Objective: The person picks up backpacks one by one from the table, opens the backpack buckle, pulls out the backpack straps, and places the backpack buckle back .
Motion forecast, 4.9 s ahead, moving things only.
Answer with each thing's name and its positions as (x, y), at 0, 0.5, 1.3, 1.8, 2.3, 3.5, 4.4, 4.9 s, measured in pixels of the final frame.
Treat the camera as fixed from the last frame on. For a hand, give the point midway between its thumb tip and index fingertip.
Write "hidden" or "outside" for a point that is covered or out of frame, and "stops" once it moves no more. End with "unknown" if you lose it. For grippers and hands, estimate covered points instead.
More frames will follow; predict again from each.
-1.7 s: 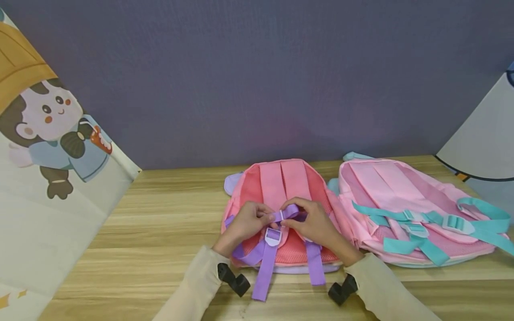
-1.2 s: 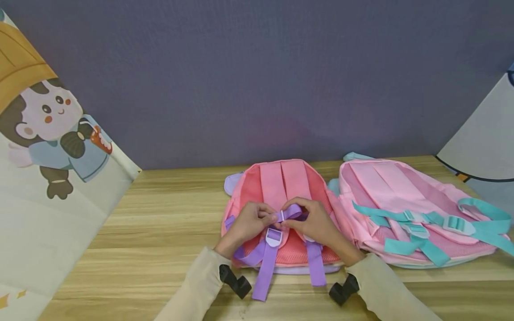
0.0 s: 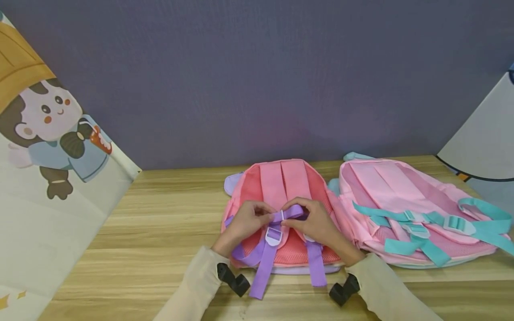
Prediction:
right hand: (283, 218) (283, 218) (283, 218) (284, 216) (284, 215) (292, 204) (309, 192) (319, 189)

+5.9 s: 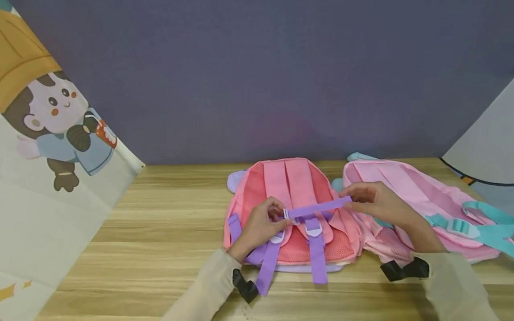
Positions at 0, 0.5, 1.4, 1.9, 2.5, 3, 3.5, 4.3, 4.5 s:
right hand: (347, 203) (346, 210) (292, 216) (291, 219) (293, 218) (295, 218) (297, 216) stops

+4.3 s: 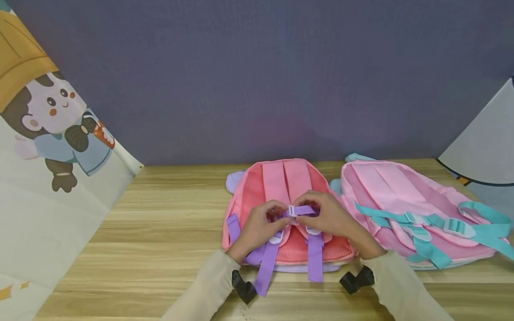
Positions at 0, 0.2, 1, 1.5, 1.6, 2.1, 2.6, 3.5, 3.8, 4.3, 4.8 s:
right hand: (296, 215) (297, 215) (303, 209) (306, 208) (306, 208) (310, 207) (316, 205) (324, 204) (327, 201) (335, 199) (339, 197)

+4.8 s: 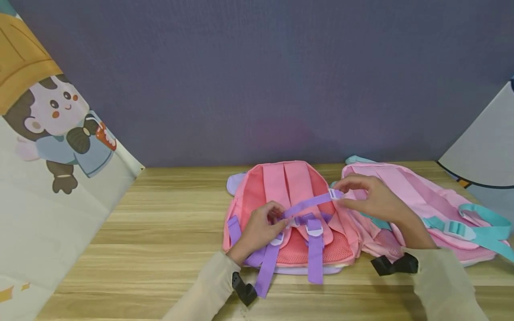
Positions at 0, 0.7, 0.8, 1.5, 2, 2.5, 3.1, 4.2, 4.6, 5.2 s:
coral pink backpack with purple straps: (289, 217) (289, 217) (289, 217) (289, 217) (285, 217) (275, 217) (268, 218) stops
left hand: (290, 219) (289, 219) (290, 219) (290, 217) (285, 224) (275, 225) (266, 225) (267, 225) (266, 220) (291, 214)
right hand: (339, 198) (342, 197) (342, 197) (337, 205) (327, 213) (317, 218) (308, 220) (310, 221) (323, 212) (358, 199)

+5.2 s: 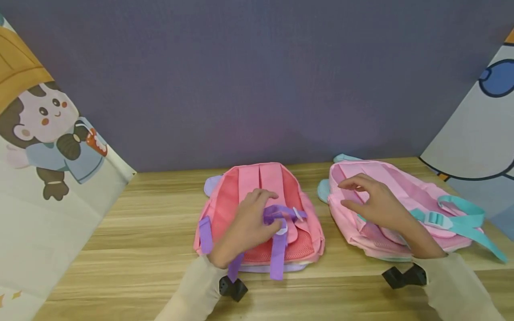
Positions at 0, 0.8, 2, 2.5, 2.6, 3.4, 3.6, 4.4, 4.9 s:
light pink backpack with teal straps: (394, 210) (394, 210) (390, 210) (385, 211) (382, 212) (367, 214) (358, 224) (337, 225) (337, 224)
left hand: (282, 211) (347, 215) (374, 222) (365, 229) (363, 231) (347, 231) (336, 240) (308, 241) (307, 241)
right hand: (345, 195) (387, 191) (411, 198) (403, 205) (399, 206) (379, 209) (371, 218) (350, 221) (356, 228)

